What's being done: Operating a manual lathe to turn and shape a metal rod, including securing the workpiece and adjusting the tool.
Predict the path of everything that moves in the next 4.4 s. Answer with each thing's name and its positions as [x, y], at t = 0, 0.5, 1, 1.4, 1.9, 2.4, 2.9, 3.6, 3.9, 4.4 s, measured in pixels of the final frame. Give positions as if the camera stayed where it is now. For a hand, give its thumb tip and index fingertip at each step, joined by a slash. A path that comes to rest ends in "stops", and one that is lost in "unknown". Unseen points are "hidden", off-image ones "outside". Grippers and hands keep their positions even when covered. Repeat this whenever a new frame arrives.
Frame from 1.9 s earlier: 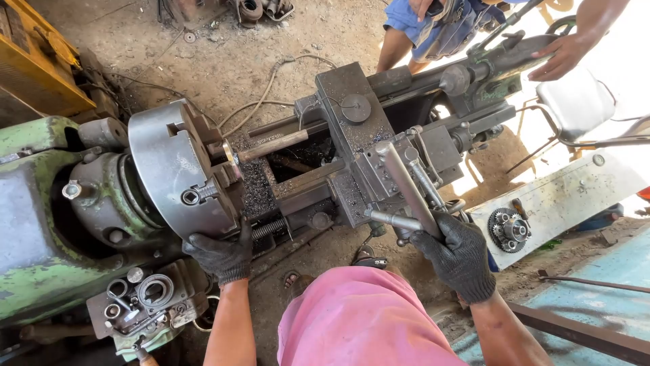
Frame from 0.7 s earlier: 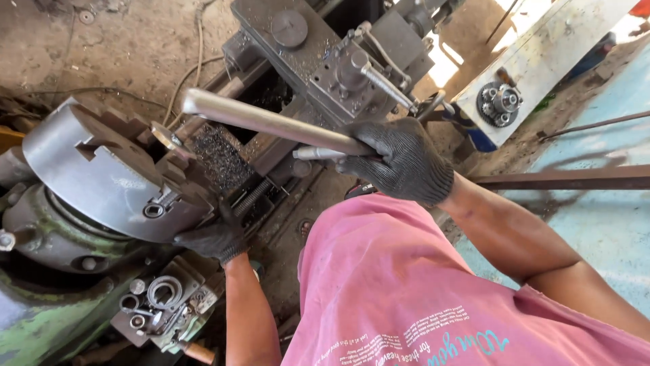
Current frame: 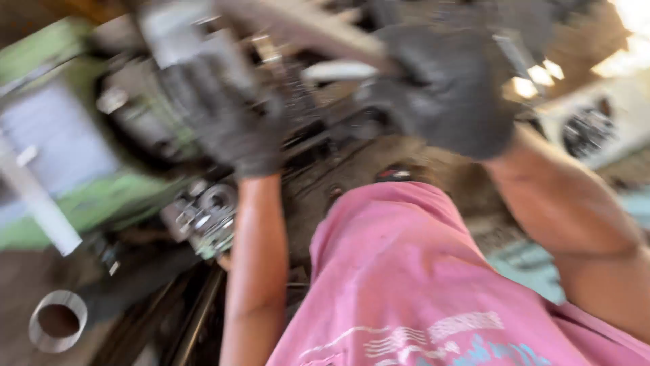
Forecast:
T-handle steel chuck key: [315, 36] [181, 10] outside [130, 83] [194, 79] outside outside [284, 200] [238, 151] [172, 58]
round steel lathe chuck: [203, 56] [226, 69] [217, 67] [213, 74] [238, 55] [208, 91] [213, 93] [221, 87] stops
metal rod with flange: [283, 49] [287, 42] [299, 33] [302, 36] [305, 38] stops
left hand: [263, 81]/[202, 63] [268, 98]/[213, 85] [286, 121]/[249, 124] [287, 155]/[255, 148] [75, 88]/[52, 81] outside outside [266, 186]/[255, 150] [256, 146]/[225, 105] [203, 74]/[199, 58]

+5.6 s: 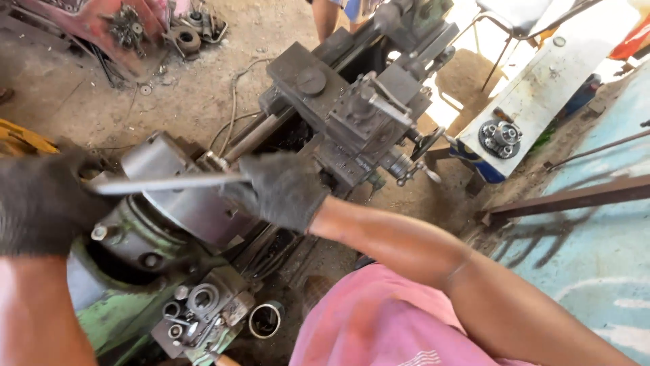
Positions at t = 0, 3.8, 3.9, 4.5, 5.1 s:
T-handle steel chuck key: [168, 184] [159, 168] [180, 190] [209, 204] [178, 170]
round steel lathe chuck: [188, 193] [188, 193] [188, 193] [188, 193] [187, 177]
left hand: [121, 190]/[98, 172] [281, 131]/[274, 113] [268, 174]/[255, 154] [212, 196]/[194, 193] [152, 204]/[123, 225]

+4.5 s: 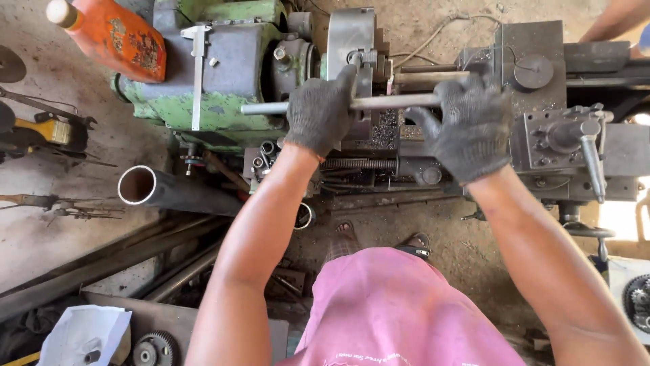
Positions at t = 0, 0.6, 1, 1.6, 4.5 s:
T-handle steel chuck key: [350, 103] [355, 57] outside outside hidden
round steel lathe chuck: [353, 66] [356, 66] [366, 76] [363, 77] [372, 62]
metal rod with flange: [427, 77] [427, 77] [427, 77] [427, 77] [442, 73]
left hand: [356, 100]/[348, 85] [317, 66]/[288, 64] outside outside [383, 81]/[364, 23]
right hand: [408, 112]/[446, 86] [402, 60]/[444, 65] outside [375, 13]/[417, 9] unknown

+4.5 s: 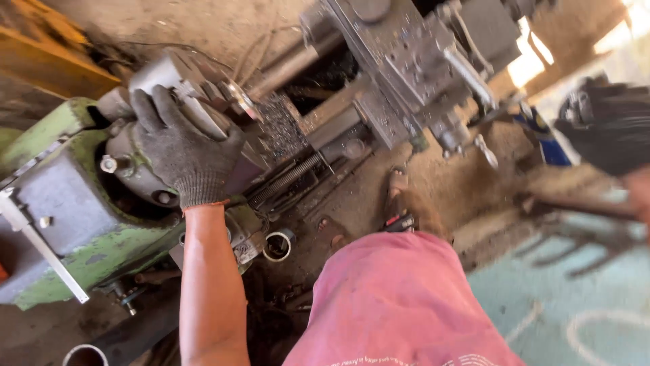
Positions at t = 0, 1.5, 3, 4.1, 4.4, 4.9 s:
steel ring wrench: [469, 39] [469, 39] hidden [644, 38] [532, 181] [536, 212]
left hand: [228, 122]/[155, 87] [211, 106]/[168, 82] [219, 115]/[165, 105] [217, 119]/[171, 116] [221, 123]/[168, 114] [221, 123]/[174, 115]

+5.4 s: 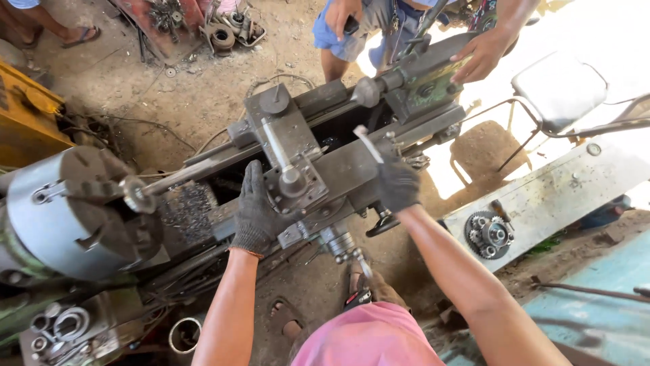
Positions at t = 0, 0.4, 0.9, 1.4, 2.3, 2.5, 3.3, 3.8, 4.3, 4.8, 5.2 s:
steel ring wrench: [372, 148] [342, 149] stops
cutting tool holder bar: hidden hidden [273, 192] [275, 198] [279, 209] [276, 196] stops
left hand: [303, 213]/[255, 163] [308, 211]/[267, 169] [339, 225]/[281, 207] [308, 217]/[270, 153] [324, 215]/[275, 221] [308, 318]/[274, 337] [350, 264]/[346, 258] [356, 265]/[356, 271] [365, 259]/[360, 263] [381, 251]/[382, 257] [365, 259]/[363, 261]
right hand: [389, 174]/[392, 168] [349, 182]/[349, 168] [348, 184]/[359, 151] [260, 138]/[254, 120] [356, 285]/[334, 265] [407, 231]/[390, 218] [441, 204]/[438, 193] [481, 207]/[481, 200] [413, 229]/[409, 216] [457, 212]/[454, 199] [409, 233]/[397, 212]

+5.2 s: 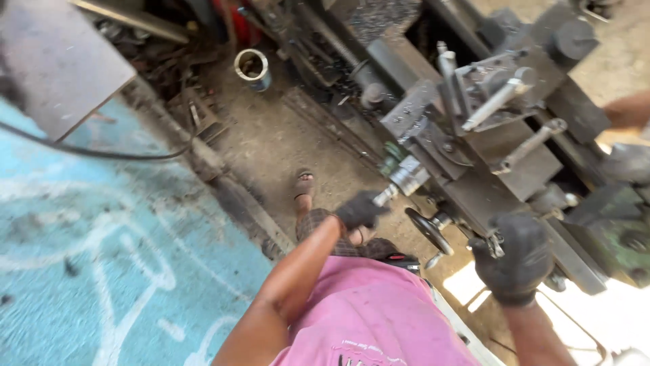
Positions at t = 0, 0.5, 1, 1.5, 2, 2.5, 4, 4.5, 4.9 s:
chrome cross-slide crank: [388, 193] [385, 189] [380, 187] [379, 188] [395, 193] [398, 196] [376, 164] stops
carriage handwheel: [429, 231] [429, 231] [429, 231] [429, 231] [460, 237] [465, 247] [401, 181] stops
left hand: [386, 207]/[380, 206] [376, 215]/[362, 181] [364, 188]/[361, 190] [379, 199]/[375, 189] [392, 220]/[381, 226] [384, 210]/[374, 214] outside [252, 11]/[258, 4] [265, 17]/[263, 10]
right hand: [472, 240]/[493, 222] [440, 227]/[459, 195] [441, 357]/[450, 364] [459, 321]/[462, 318] [475, 250]/[494, 238] [486, 274]/[481, 273] unknown

